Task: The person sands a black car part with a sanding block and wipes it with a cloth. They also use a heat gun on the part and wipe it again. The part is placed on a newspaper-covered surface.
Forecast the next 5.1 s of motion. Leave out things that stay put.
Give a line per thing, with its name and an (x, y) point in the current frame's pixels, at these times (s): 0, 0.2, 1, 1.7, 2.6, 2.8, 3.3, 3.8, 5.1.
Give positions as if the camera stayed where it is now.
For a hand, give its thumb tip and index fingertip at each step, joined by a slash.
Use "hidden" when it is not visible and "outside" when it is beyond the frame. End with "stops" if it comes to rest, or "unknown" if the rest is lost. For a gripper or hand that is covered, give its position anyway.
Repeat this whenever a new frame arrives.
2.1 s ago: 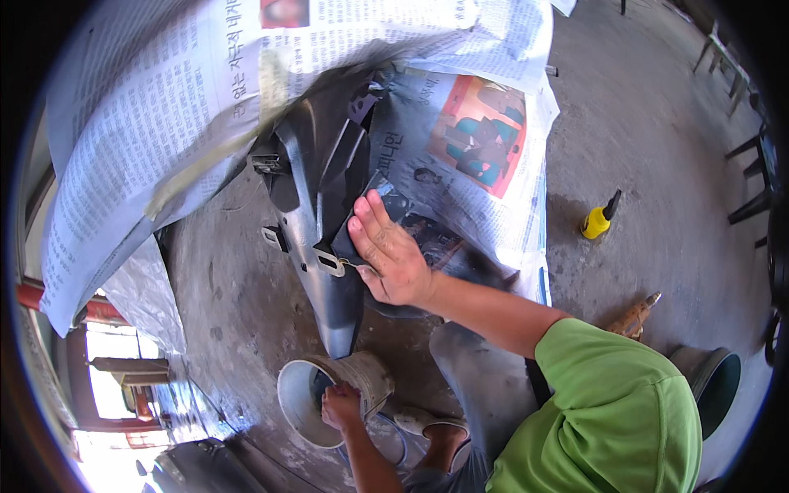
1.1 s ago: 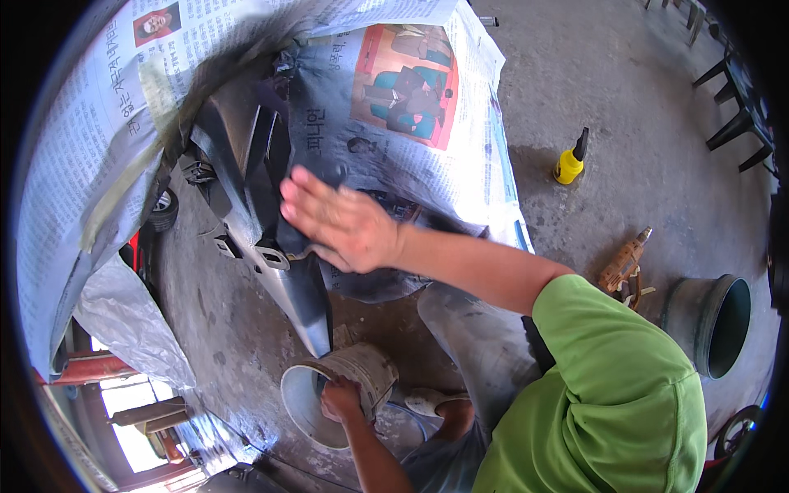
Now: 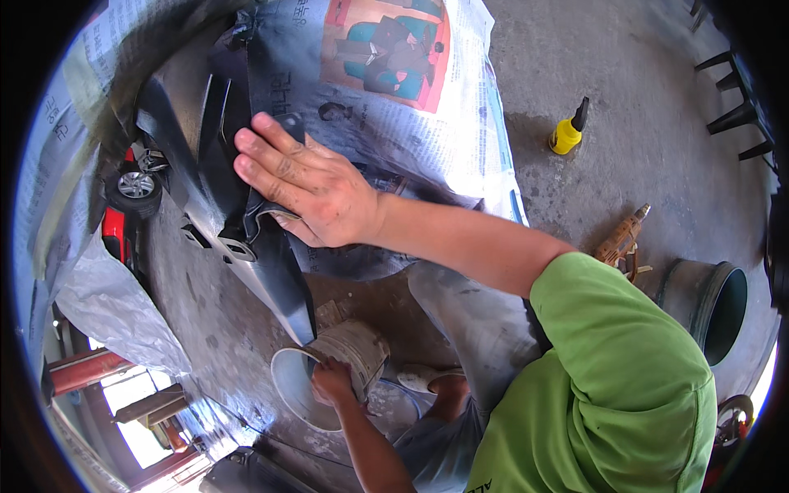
dark sandpaper sanding block: (271, 173) (312, 200) (253, 172) (278, 193) (250, 129) (284, 198) (257, 151) (240, 136) (306, 178)
right hand: (282, 213)/(244, 159) (329, 238)/(295, 176) (277, 216)/(238, 162) (296, 226)/(255, 189) (265, 189)/(226, 141) (294, 228)/(252, 197) (270, 199)/(231, 148) (254, 189)/(228, 131) (302, 188)/(267, 147)

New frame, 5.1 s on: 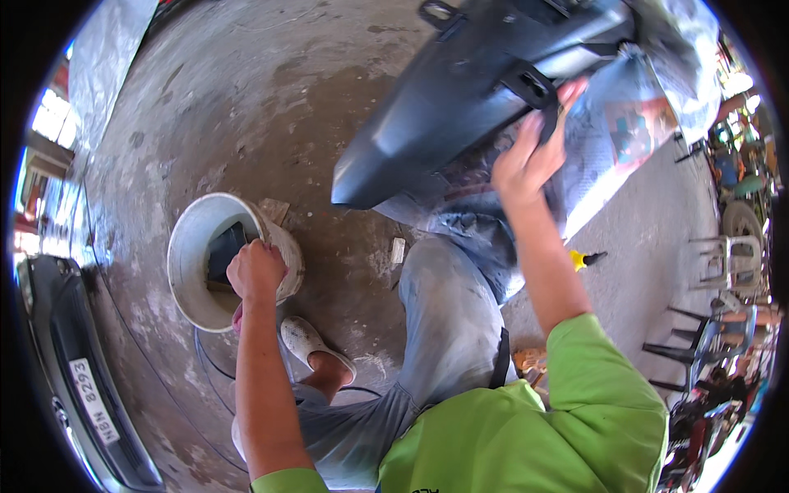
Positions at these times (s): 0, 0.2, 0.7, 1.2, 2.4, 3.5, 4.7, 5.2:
dark sandpaper sanding block: (551, 117) (380, 227) (390, 179) (430, 90) (385, 186) (527, 46) outside outside
pink cloth: (238, 318) (279, 275) (308, 289) (321, 385) (338, 483) (403, 450) (415, 469) (410, 472)
left hand: (271, 247)/(265, 256) (273, 253)/(259, 256) (316, 256)/(304, 256) (334, 368)/(330, 373) (358, 472)/(354, 470) (416, 427)/(410, 423) (429, 457)/(418, 452) (425, 460)/(413, 457)
right hand: (533, 114)/(568, 81) (391, 252)/(384, 214) (411, 230)/(379, 185) (419, 133)/(420, 104) (407, 224)/(387, 166) (530, 98)/(505, 51) (528, 46)/(516, 12) (528, 43)/(515, 13)

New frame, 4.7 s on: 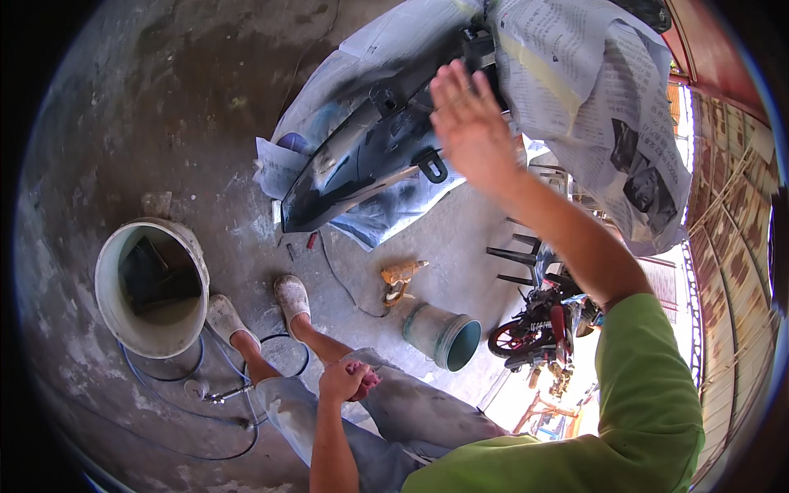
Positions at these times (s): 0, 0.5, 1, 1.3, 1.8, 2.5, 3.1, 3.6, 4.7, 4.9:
dark sandpaper sanding block: (466, 76) (466, 73) (459, 69) (464, 71) (443, 91) (412, 164) (446, 294) (418, 327) (498, 166) (476, 161)
pink cloth: (362, 380) (359, 384) (357, 385) (355, 386) (353, 387) (334, 398) (444, 121) (393, 136) (278, 395) (231, 368)
left hand: (368, 368)/(357, 368) (365, 371)/(353, 373) (361, 372)/(352, 373) (359, 373)/(350, 376) (359, 374)/(347, 374) (341, 383)/(330, 386) (428, 116)/(419, 85) (427, 156)/(426, 118) (269, 399)/(267, 388) (226, 369)/(226, 358)
right hand: (434, 117)/(436, 82) (436, 116)/(435, 83) (438, 116)/(431, 80) (430, 127)/(428, 90) (427, 133)/(421, 98) (388, 197)/(399, 166) (432, 318)/(427, 301) (429, 334)/(418, 331) (477, 167)/(474, 165) (466, 154)/(464, 158)

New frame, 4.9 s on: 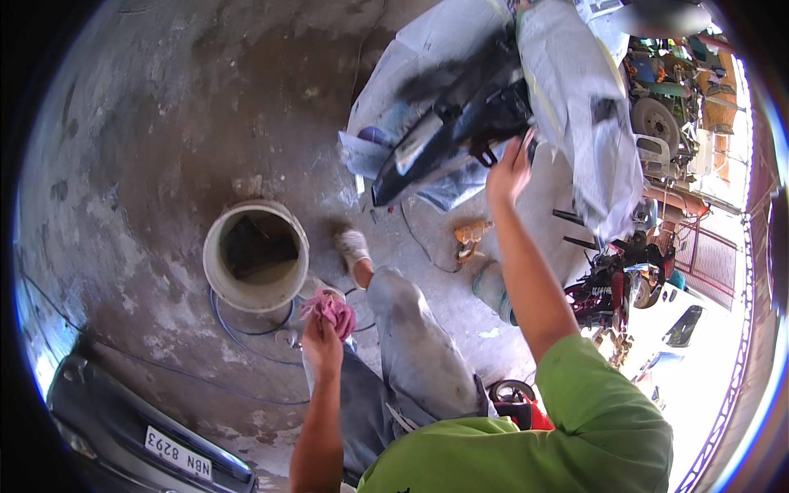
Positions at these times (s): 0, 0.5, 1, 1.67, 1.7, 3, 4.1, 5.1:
dark sandpaper sanding block: (528, 145) hidden hidden (476, 219) (475, 215) (362, 86) (322, 117) (511, 76)
pink cloth: (330, 313) (424, 114) (282, 131) (217, 92) (220, 91) (314, 79) (279, 110) (309, 92)
left hand: (327, 314)/(327, 306) (412, 122)/(407, 100) (268, 122)/(271, 121) (221, 76)/(226, 83) (227, 74)/(232, 82) (334, 86)/(340, 88) (288, 126)/(296, 124) (316, 107)/(320, 103)
right hand: (518, 141)/(518, 141) (528, 195)/(530, 190) (511, 258)/(513, 252) (480, 230)/(487, 222) (477, 226)/(482, 217) (348, 95)/(357, 101) (319, 109)/(328, 123) (488, 85)/(523, 88)

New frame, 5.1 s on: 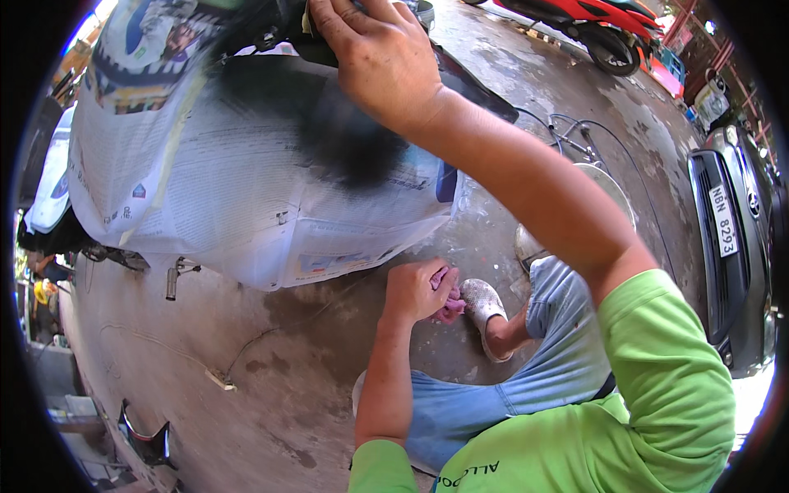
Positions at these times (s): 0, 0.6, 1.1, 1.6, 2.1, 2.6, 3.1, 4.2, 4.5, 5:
dark sandpaper sanding block: (314, 18) (270, 20) hidden hidden hidden hidden hidden hidden hidden hidden
pink cloth: (448, 297) (435, 308) (425, 276) outside (404, 19) (457, 31) (507, 97) (486, 69) (658, 243) (658, 243)
white plastic bucket: (598, 197) (598, 197) (598, 197) (598, 197) (598, 197) (598, 197) (598, 197) (598, 197) (598, 197) (647, 201)
left hand: (458, 272)/(447, 275) (452, 280)/(441, 281) (416, 234)/(427, 239) (440, 294)/(439, 272) (454, 331)/(454, 322) (494, 326)/(489, 314) (506, 321)/(503, 305) (528, 250)/(518, 232) (547, 216)/(525, 203) (598, 248)/(580, 231)
right hand: (351, 37)/outside (273, 50)/(284, 0) (607, 203)/(614, 182) (342, 45)/(384, 8) (335, 35)/(368, 8) (398, 68)/(389, 56) (474, 79)/(465, 69) (550, 69)/(529, 67) (590, 180)/(594, 169) (647, 258)/(649, 239)

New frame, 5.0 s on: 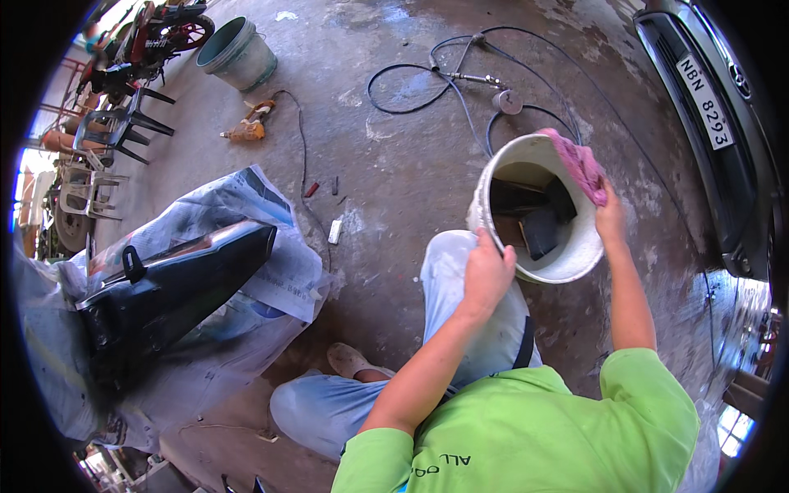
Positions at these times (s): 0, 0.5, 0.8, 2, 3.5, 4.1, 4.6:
white plastic bucket: (539, 210) (582, 189) (583, 208) (589, 183) stops
orange heat gun: (247, 129) (247, 129) (247, 129) (253, 146) (451, 127) (404, 95) (366, 104)
left hand: (508, 247)/(479, 230) (550, 205)/(529, 196) (368, 90)/(357, 86) (283, 128)/(273, 123) (475, 114)/(444, 120) (593, 245)/(589, 202) (529, 278)/(525, 254)
right hand: (604, 203)/(603, 175) (633, 198)/(646, 189) (640, 209)/(650, 208) (577, 162)/(592, 152) (486, 114)/(480, 48) (441, 111)/(445, 93) (421, 112)/(416, 76)

